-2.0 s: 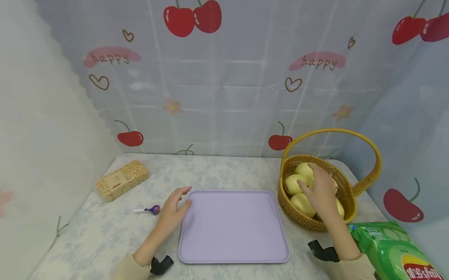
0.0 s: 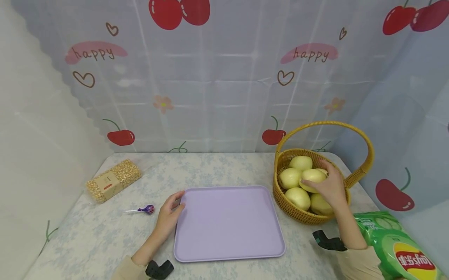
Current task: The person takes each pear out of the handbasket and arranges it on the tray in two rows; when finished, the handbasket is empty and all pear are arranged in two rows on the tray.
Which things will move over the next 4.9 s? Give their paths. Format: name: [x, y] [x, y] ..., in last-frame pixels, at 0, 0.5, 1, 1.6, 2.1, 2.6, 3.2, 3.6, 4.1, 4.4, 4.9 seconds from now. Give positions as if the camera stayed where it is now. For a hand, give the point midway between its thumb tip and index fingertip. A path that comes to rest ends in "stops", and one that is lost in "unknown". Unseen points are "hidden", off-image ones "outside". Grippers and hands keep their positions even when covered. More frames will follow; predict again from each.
pale yellow pear: [313, 180] [312, 178] [312, 177] [288, 173] [242, 177] [214, 190] [203, 197] stops
right hand: [314, 169] [316, 172] [315, 171] [289, 167] [240, 173] [212, 186] [201, 193] [199, 196] [198, 195] stops

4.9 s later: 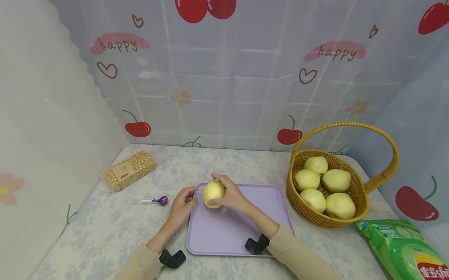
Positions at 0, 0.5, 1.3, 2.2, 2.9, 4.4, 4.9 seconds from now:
right hand: [211, 188] [221, 181] [288, 164] [311, 160] [313, 162] [307, 169] [307, 172]

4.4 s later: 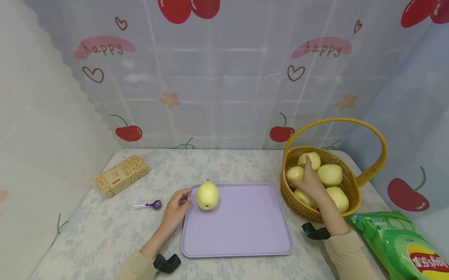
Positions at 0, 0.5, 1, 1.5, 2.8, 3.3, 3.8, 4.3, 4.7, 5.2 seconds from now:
pale yellow pear: [296, 177] [296, 177] [297, 177] [298, 173] [271, 177] [244, 190] [238, 194] [236, 195] stops
right hand: [300, 166] [299, 169] [299, 169] [302, 165] [272, 170] [243, 184] [237, 189] stops

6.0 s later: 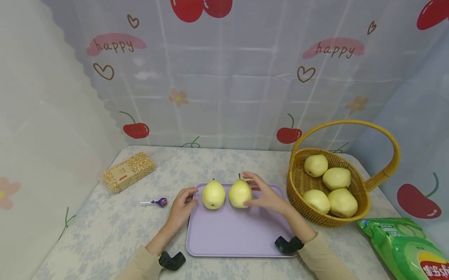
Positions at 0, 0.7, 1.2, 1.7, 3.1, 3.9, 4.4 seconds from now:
right hand: [244, 188] [268, 175] [300, 174] [318, 179] [319, 189] stops

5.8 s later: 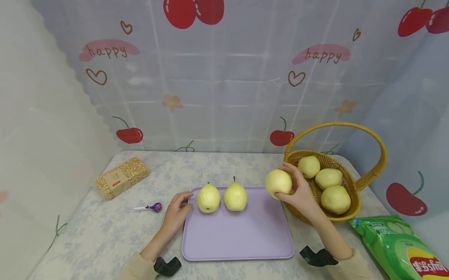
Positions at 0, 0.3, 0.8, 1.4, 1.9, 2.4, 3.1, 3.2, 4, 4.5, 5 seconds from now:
pale yellow pear: [279, 183] [268, 190] [264, 196] stops
right hand: [281, 178] [270, 186] [264, 192] [263, 193] [262, 195] [262, 193] [267, 187] [269, 185] [318, 172] [337, 174] [341, 177]

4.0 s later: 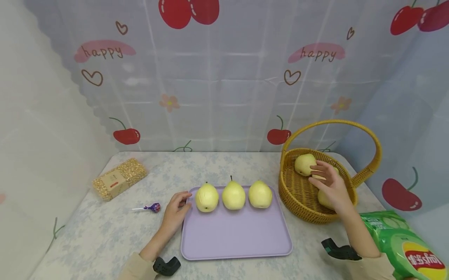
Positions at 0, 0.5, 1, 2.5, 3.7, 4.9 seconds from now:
pale yellow pear: [328, 198] [328, 198] [328, 198] [327, 197] [325, 190] [254, 201]
right hand: [314, 170] [333, 172] [337, 174] [327, 186] [326, 180] [255, 195]

